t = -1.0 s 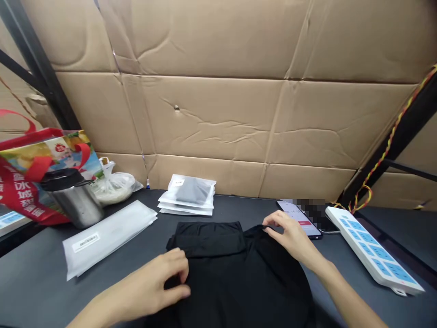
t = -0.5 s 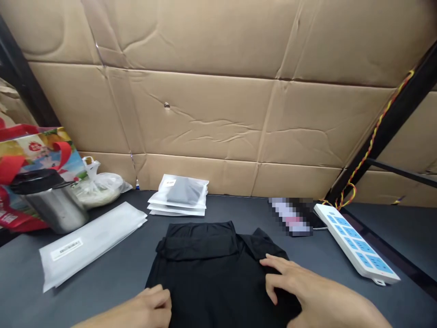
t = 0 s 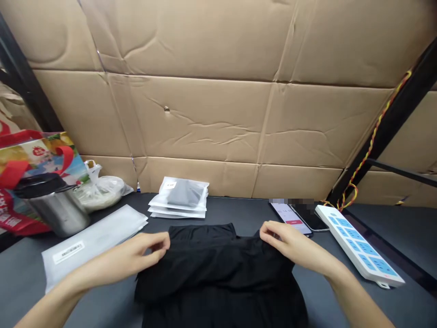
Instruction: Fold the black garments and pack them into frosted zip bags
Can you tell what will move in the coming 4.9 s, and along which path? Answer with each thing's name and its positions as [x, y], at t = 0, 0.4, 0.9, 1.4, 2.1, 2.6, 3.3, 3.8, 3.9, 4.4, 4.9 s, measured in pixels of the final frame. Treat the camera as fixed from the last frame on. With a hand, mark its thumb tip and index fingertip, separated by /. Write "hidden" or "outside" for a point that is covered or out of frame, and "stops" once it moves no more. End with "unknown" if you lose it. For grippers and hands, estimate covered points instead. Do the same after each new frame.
black garment: [215, 267] [217, 261] [225, 248] [207, 254] [225, 251] [204, 266] [231, 228] [213, 271] [215, 278] [209, 293] [211, 260]
frosted zip bag: [94, 242] [94, 242] [94, 242] [94, 242] [94, 242] [94, 242] [150, 235] [197, 243] [197, 243] [199, 244] [215, 242]
left hand: [169, 241]/[162, 250] [172, 244]/[169, 245] [178, 233]/[179, 243] [176, 236]/[180, 245] [197, 243]/[197, 249] [191, 241]/[192, 244] [156, 237]/[153, 244] [216, 257]/[214, 262] [216, 254]/[213, 260] [215, 253]/[216, 262] [209, 269]/[219, 238]
right hand: [263, 233]/[265, 243] [263, 243]/[274, 250] [269, 216]/[272, 217] [234, 230]/[231, 231] [252, 227]/[257, 227] [209, 315]/[199, 252] [238, 225]/[232, 215] [237, 278]/[214, 253] [244, 291]/[209, 271] [225, 286]/[200, 262] [214, 272]/[201, 247]

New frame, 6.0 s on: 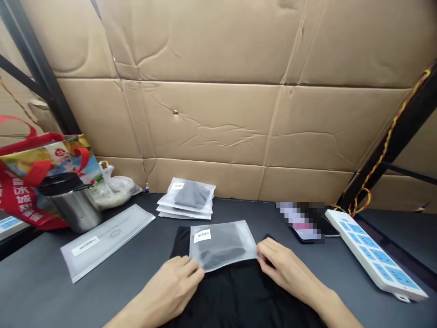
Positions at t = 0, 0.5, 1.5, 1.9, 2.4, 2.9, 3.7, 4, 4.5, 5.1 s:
black garment: [236, 296] [236, 296] [216, 283] [224, 290] [224, 276] [217, 272] [222, 244] [228, 250] [216, 244] [226, 246]
frosted zip bag: [223, 245] [241, 212] [239, 209] stops
left hand: [199, 275]/[201, 281] [200, 277]/[205, 243] [172, 260]/[169, 264] [180, 262]/[202, 253] [177, 326]/[186, 311] [161, 313]/[163, 317] [189, 228]/[190, 228] [253, 234]/[251, 230] [257, 233]/[257, 236] [182, 232]/[175, 235]
right hand: [264, 255]/[262, 265] [261, 222]/[248, 209] [251, 259]/[244, 259] [270, 238]/[272, 241] [277, 288]/[265, 257] [278, 268]/[277, 276] [263, 221]/[265, 224] [262, 219]/[261, 217] [269, 224]/[264, 234] [270, 235]/[283, 242]

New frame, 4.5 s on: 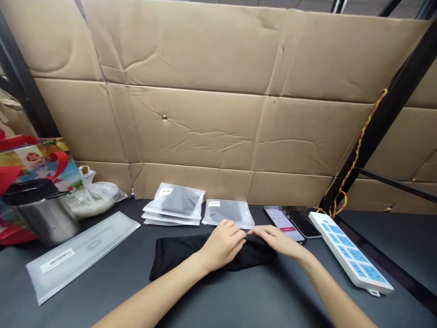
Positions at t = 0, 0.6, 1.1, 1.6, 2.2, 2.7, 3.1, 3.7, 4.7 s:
black garment: [201, 252] [213, 253] [212, 259] [215, 258] [206, 263] [204, 265] [222, 244] [212, 280] [197, 277]
frosted zip bag: [83, 254] [83, 254] [83, 254] [83, 254] [83, 254] [83, 252] [154, 278] [182, 267] [187, 276]
left hand: [244, 239]/[244, 242] [168, 240]/[161, 244] [188, 244]/[180, 249] [184, 245]/[185, 249] [191, 254]/[191, 259] [106, 251]/[96, 256] [175, 285]/[168, 295] [207, 257]/[202, 267] [196, 256]/[204, 238]
right hand: [255, 229]/[251, 239] [257, 240]/[269, 247] [240, 236]/[238, 235] [244, 244]/[255, 251] [198, 308]/[199, 272] [207, 297]/[196, 256] [232, 237]/[225, 226] [232, 293]/[208, 280] [198, 275]/[182, 260]

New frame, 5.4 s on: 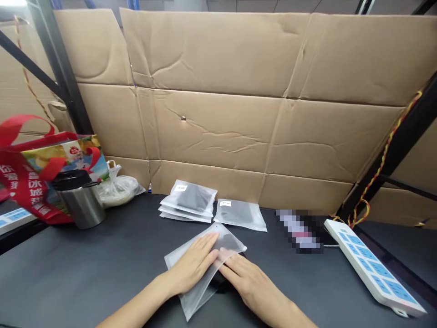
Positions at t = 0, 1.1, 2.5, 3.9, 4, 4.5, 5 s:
black garment: [218, 273] [213, 255] [208, 244] [201, 244] [201, 246] [208, 244] [203, 250]
frosted zip bag: [205, 266] [210, 245] [209, 243] [199, 244] [199, 245] [207, 245] [204, 250]
left hand: [216, 255]/[219, 236] [188, 267]/[216, 243] [199, 253]/[207, 234] [223, 274]/[222, 277] [226, 273]/[225, 271] [183, 271]/[191, 275] [190, 256]/[205, 238]
right hand: [234, 276]/[213, 263] [232, 257]/[214, 239] [225, 265]/[208, 243] [235, 267]/[233, 274] [234, 266]/[233, 274] [244, 259]/[244, 269] [218, 270]/[205, 242]

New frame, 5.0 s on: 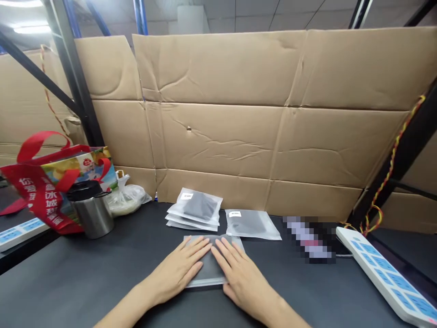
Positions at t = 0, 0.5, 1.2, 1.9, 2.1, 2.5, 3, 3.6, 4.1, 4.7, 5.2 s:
frosted zip bag: [213, 260] [232, 213] [242, 217] stops
left hand: [199, 266]/[214, 247] [176, 234]/[180, 225] [187, 254]/[195, 243] [188, 255]/[194, 243] stops
right hand: [228, 281]/[213, 251] [250, 223]/[240, 206] [244, 243]/[240, 225] [257, 256]/[251, 246] stops

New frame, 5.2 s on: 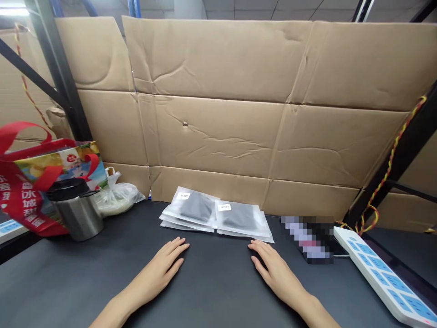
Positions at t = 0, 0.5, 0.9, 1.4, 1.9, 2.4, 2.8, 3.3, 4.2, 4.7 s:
black garment: hidden hidden hidden hidden hidden [220, 253] [219, 266] [214, 284] [200, 304] [217, 295]
frosted zip bag: [242, 219] [242, 219] [242, 219] [237, 230] [227, 260] [217, 253] [219, 258] [209, 274] [98, 270] [117, 265]
left hand: [181, 260]/[190, 246] [160, 229]/[177, 232] [177, 242]/[183, 244] [187, 263]/[192, 242] [189, 286]/[198, 288] [180, 280]/[186, 285] [183, 284]/[189, 288] [180, 252]/[177, 262] [120, 256]/[131, 240] [173, 261]/[175, 264]
right hand: [255, 258]/[249, 248] [279, 233]/[257, 234] [244, 241]/[240, 236] [225, 240]/[215, 237] [217, 283]/[210, 284] [260, 260]/[254, 253] [240, 281]/[231, 280] [227, 278]/[214, 266] outside/[200, 298] [260, 262]/[257, 251]

